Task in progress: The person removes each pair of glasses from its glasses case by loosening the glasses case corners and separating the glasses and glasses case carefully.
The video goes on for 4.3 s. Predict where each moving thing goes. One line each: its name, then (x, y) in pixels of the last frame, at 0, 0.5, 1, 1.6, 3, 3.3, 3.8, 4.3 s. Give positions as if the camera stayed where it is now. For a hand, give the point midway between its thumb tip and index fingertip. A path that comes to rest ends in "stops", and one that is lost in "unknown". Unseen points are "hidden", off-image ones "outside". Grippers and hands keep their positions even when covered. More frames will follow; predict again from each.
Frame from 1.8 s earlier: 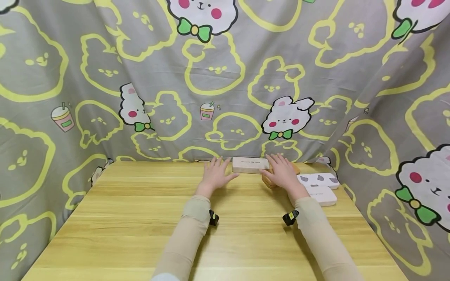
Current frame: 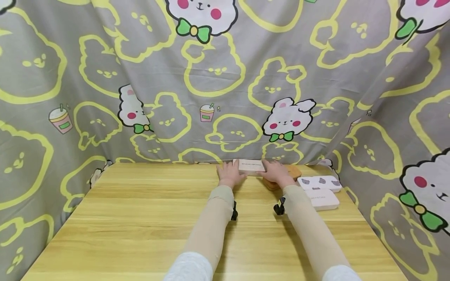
beige glasses case with dark lining: (251, 167) (250, 167) (248, 167) (245, 165) (236, 168) (232, 170) (228, 173) (229, 177)
right hand: (261, 166) (260, 166) (258, 166) (257, 165) (247, 170) (243, 172) (240, 175) (241, 180)

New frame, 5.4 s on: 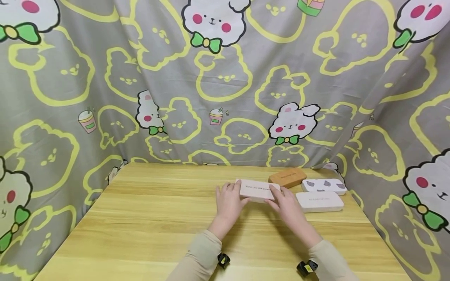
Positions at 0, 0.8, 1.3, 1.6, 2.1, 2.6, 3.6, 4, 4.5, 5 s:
beige glasses case with dark lining: (257, 191) (272, 205) (280, 213) (285, 219) (292, 225) (303, 226) (323, 228) stops
left hand: (246, 191) (260, 205) (267, 215) (271, 222) (277, 229) (286, 232) (306, 233) (309, 231) (311, 230) (312, 232)
right hand: (269, 194) (285, 208) (293, 217) (297, 222) (306, 227) (316, 230) (339, 231) (343, 231) (341, 232) (339, 232)

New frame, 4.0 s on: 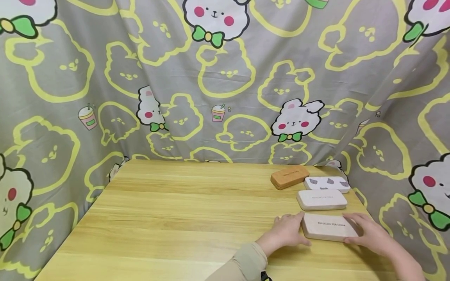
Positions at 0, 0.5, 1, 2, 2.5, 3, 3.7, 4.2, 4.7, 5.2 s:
right hand: (346, 230) (344, 231) (342, 230) (342, 227) (344, 222) (346, 215) (346, 208) (345, 205) (347, 202) (342, 206)

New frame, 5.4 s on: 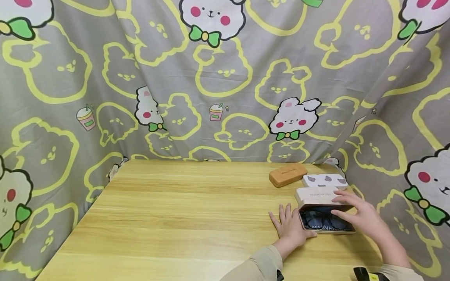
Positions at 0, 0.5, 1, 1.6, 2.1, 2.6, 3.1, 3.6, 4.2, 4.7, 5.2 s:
black-framed glasses: (327, 221) (327, 221) (327, 221) (326, 221) (326, 220) (325, 219) (327, 219) (333, 219) (337, 227) (340, 237) (338, 241)
right hand: (334, 209) (330, 218) (329, 218) (329, 220) (329, 220) (330, 219) (332, 218) (338, 219) (342, 226) (344, 237) (341, 242)

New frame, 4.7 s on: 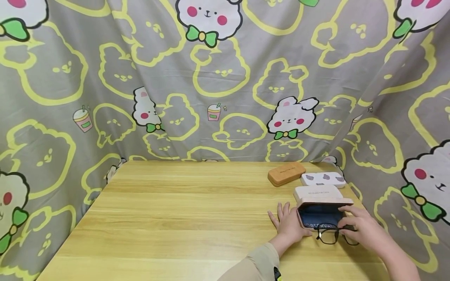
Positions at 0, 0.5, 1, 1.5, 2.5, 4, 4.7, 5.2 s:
right hand: (342, 235) (339, 239) (337, 241) (337, 239) (334, 220) (327, 199) (329, 196) (330, 201)

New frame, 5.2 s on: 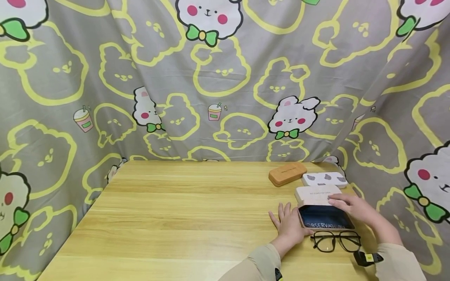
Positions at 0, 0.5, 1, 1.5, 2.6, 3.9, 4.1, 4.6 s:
right hand: (332, 202) (332, 206) (332, 207) (333, 207) (333, 208) (334, 215) stops

